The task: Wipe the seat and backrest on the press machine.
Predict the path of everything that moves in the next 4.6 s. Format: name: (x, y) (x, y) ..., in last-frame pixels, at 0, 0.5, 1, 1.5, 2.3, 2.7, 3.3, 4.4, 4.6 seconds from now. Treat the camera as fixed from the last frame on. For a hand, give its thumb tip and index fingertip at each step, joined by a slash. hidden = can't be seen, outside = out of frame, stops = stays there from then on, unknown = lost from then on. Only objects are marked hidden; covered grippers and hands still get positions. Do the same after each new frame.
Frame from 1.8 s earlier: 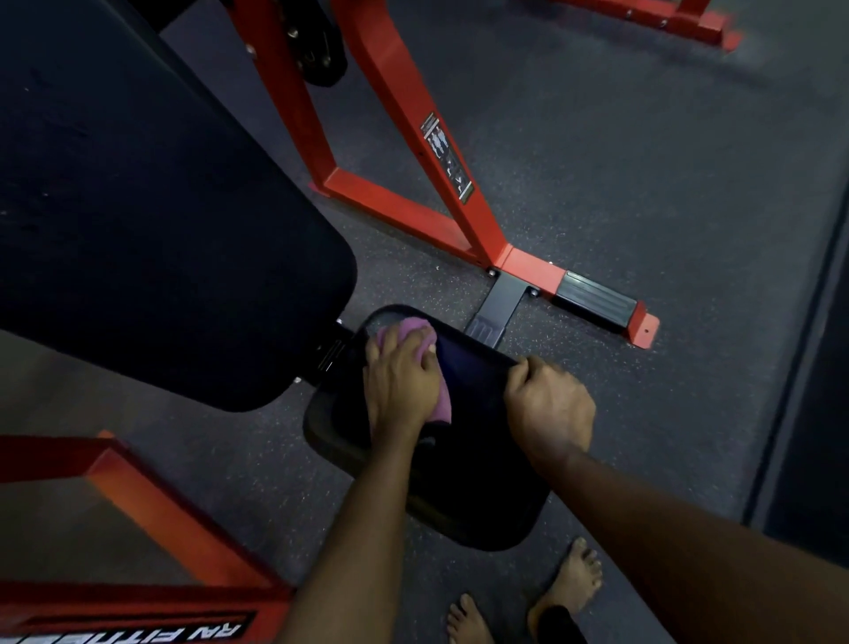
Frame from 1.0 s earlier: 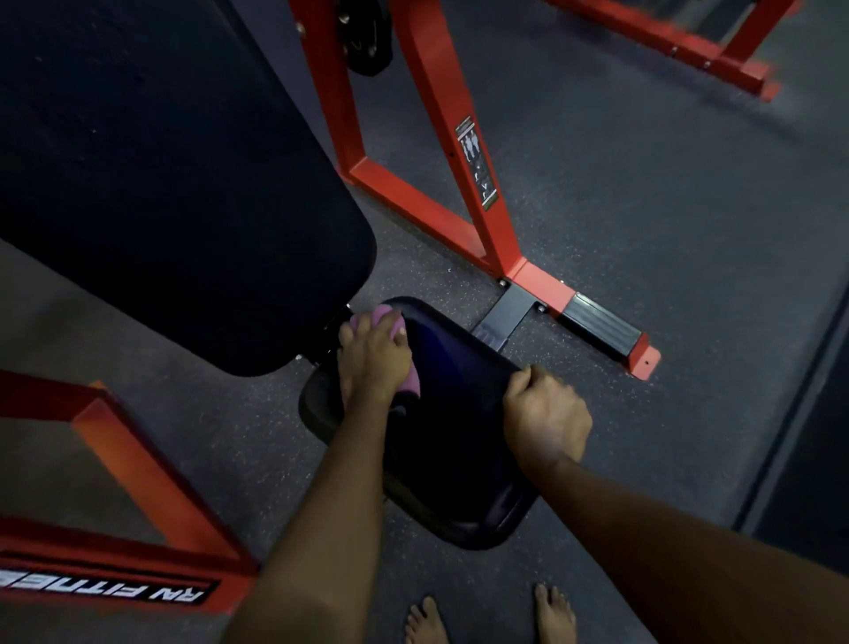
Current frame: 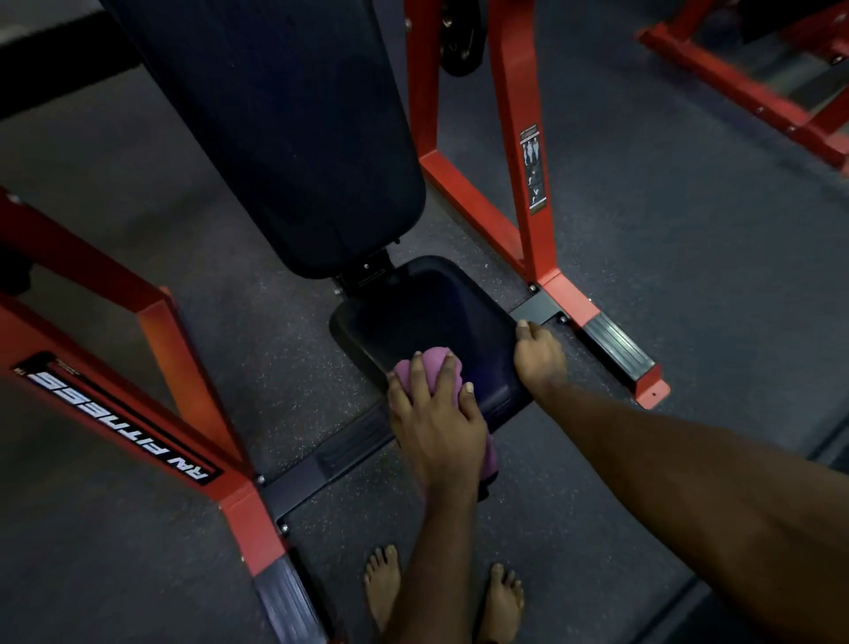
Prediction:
pink cleaning cloth: (442, 401) (458, 400) (466, 389) (438, 390) (379, 337) (399, 373) (369, 327) (359, 374) (361, 367)
left hand: (466, 391)/(450, 359) (495, 394)/(495, 353) (502, 382)/(499, 343) (448, 371)/(416, 342) (390, 327)/(367, 301) (417, 359)/(381, 326) (371, 312)/(352, 288) (357, 354)/(334, 355) (356, 347)/(330, 349)
right hand: (522, 321)/(516, 333) (527, 336)/(508, 336) (531, 337)/(511, 338) (537, 328)/(534, 349) (533, 323)/(529, 350) stops

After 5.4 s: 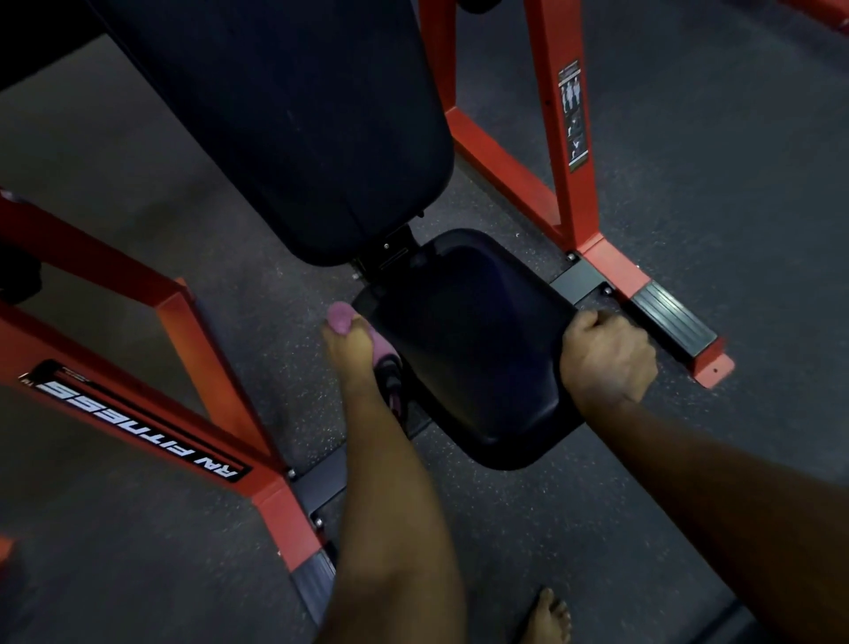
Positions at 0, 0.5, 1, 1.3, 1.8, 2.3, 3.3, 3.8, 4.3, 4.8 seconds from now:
pink cleaning cloth: (363, 339) (427, 401) (446, 397) (496, 445) (524, 433) (561, 397) (576, 340) (571, 337) (526, 292) (524, 288)
black padded seat: (475, 347) (471, 348) (485, 354) (490, 351) (492, 351) (492, 351) (492, 351) (489, 351) (485, 346) (482, 340)
left hand: (360, 328)/(363, 319) (422, 373)/(382, 375) (442, 372)/(403, 348) (534, 439)/(510, 392) (574, 436)/(575, 383) (621, 435)/(640, 388) (648, 355)/(619, 344) (644, 339)/(622, 336) (580, 278)/(564, 284) (584, 282)/(565, 290)
right hand: (596, 306)/(588, 337) (600, 308)/(592, 337) (602, 317)/(574, 321) (634, 341)/(583, 324) (647, 337)/(583, 320) (668, 403)/(598, 381) (600, 422)/(565, 415) (599, 429)/(567, 421) (637, 369)/(610, 376) (631, 367)/(603, 375)

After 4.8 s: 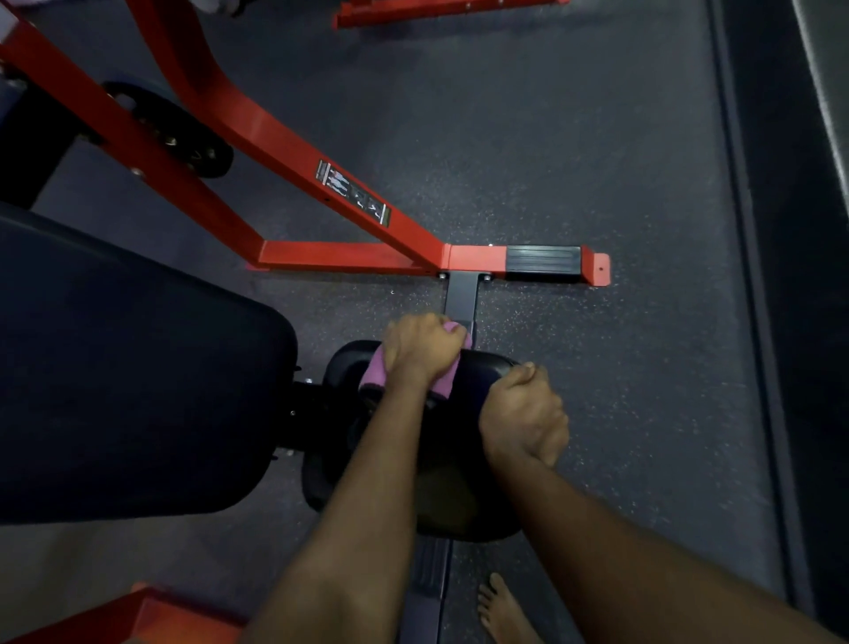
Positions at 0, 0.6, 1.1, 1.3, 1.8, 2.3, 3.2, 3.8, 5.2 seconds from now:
pink cleaning cloth: (418, 363) (407, 372) (372, 368) (369, 360) (351, 416) (328, 461) (360, 429) (442, 537) hidden
black padded seat: (419, 440) (423, 439) (417, 440) (418, 439) (415, 438) (424, 439) (417, 442) (418, 476) hidden
left hand: (453, 325)/(447, 336) (449, 348)/(436, 316) (405, 343)/(409, 342) (383, 329)/(396, 334) (364, 389)/(333, 367) (317, 442)/(296, 443) (372, 397)/(353, 375) (425, 499)/(368, 473) unknown
right hand: (532, 366)/(523, 381) (531, 365)/(524, 380) (531, 366)/(523, 382) (531, 364)/(524, 382) (530, 365)/(523, 382) (528, 363)/(524, 378) (531, 363)/(531, 376) (494, 388)/(501, 378) unknown

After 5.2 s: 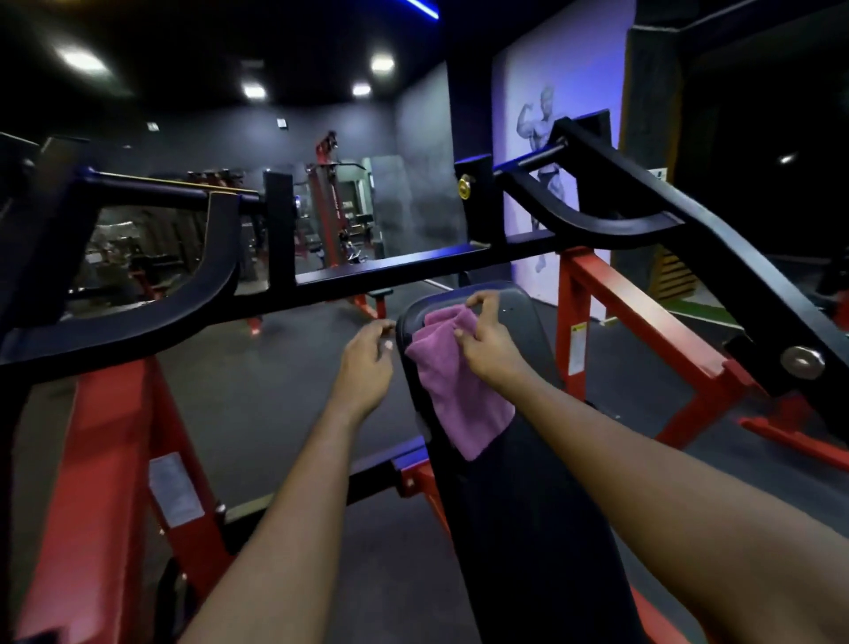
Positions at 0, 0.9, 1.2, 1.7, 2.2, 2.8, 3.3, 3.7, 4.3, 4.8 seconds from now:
pink cleaning cloth: (459, 378) (453, 349) (448, 348) (440, 354) (444, 348) (458, 337) (457, 328) (463, 328) (478, 315) (486, 312)
left hand: (383, 344)/(394, 326) (389, 318)/(407, 312) (385, 327)/(404, 313) (381, 331)/(400, 314) (383, 340)/(397, 316) (381, 329)/(398, 312) (383, 325)/(399, 313) (392, 306)/(405, 302) (413, 294)/(426, 293) (413, 293)/(426, 294)
right hand: (465, 324)/(470, 308) (415, 330)/(431, 295) (408, 326)/(429, 294) (397, 336)/(420, 299) (403, 329)/(422, 296) (424, 300)/(443, 279) (425, 294)/(432, 279) (436, 301)/(443, 284) (457, 280)/(465, 274) (471, 278)/(485, 269)

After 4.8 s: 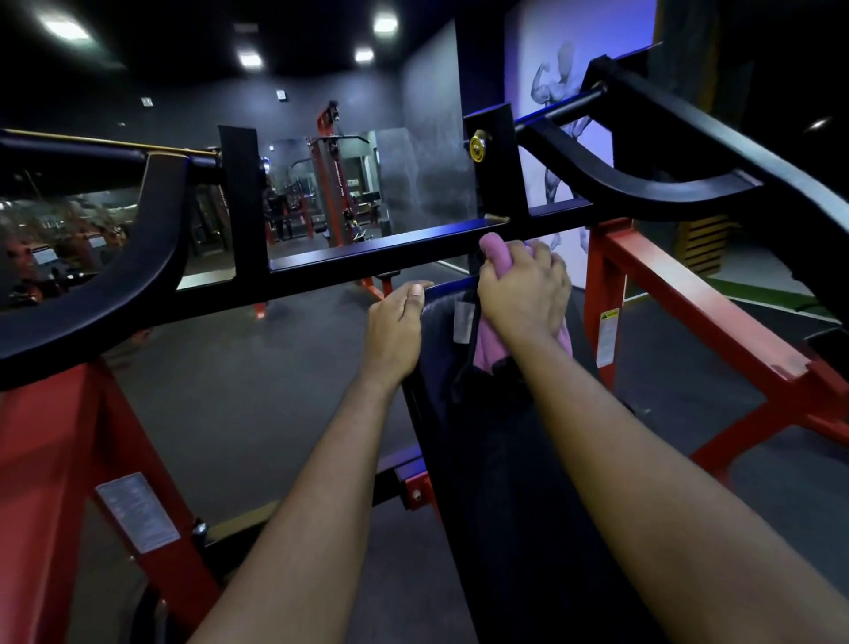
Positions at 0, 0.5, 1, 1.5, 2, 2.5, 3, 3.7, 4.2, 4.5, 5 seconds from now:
pink cleaning cloth: (511, 308) (526, 302) (486, 351) (538, 318) (478, 393) (499, 396) (548, 344) (565, 335) (555, 328) (533, 373) (577, 395)
left hand: (412, 285)/(431, 284) (411, 286)/(435, 286) (401, 280)/(437, 287) (401, 277)/(439, 287) (374, 266)/(425, 285) (384, 260)/(419, 300) (406, 286)/(410, 308) (403, 287)/(410, 305) (405, 295)/(414, 316) (405, 291)/(414, 307) (406, 293)/(418, 316)
right hand: (491, 263)/(510, 250) (519, 262)/(546, 248) (448, 317)/(457, 280) (542, 272)/(556, 265) (439, 378)/(439, 326) (465, 383)/(461, 325) (514, 315)/(540, 271) (538, 297)/(561, 258) (532, 294)/(546, 252) (504, 380)/(500, 324) (560, 358)/(590, 318)

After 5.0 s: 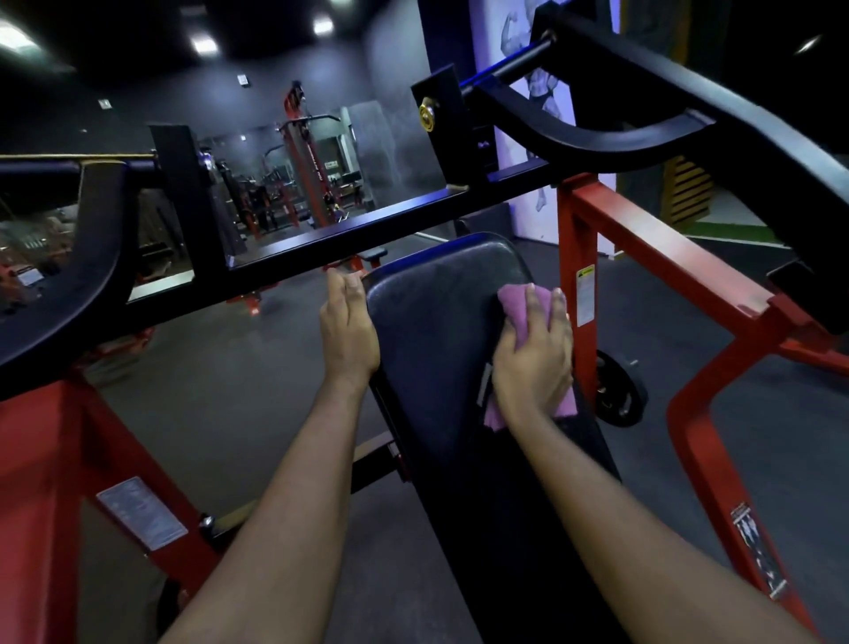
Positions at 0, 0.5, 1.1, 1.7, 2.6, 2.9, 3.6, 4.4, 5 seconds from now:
pink cleaning cloth: (531, 356) (498, 426) (478, 481) (437, 420) (490, 394) (509, 387) (548, 392) (569, 477) (470, 443)
left hand: (350, 276)/(365, 298) (351, 278)/(362, 294) (356, 274)/(357, 287) (347, 282)/(359, 275) (369, 320)/(344, 290) (365, 323)/(341, 291) (367, 322)/(342, 290) (367, 320)/(346, 290) (363, 349)/(335, 312)
right hand: (512, 322)/(537, 280) (470, 405)/(484, 353) (447, 474)/(465, 420) (409, 424)/(417, 364) (463, 384)/(477, 331) (485, 364)/(497, 314) (528, 356)/(546, 318) (544, 446)/(567, 414) (436, 429)/(465, 380)

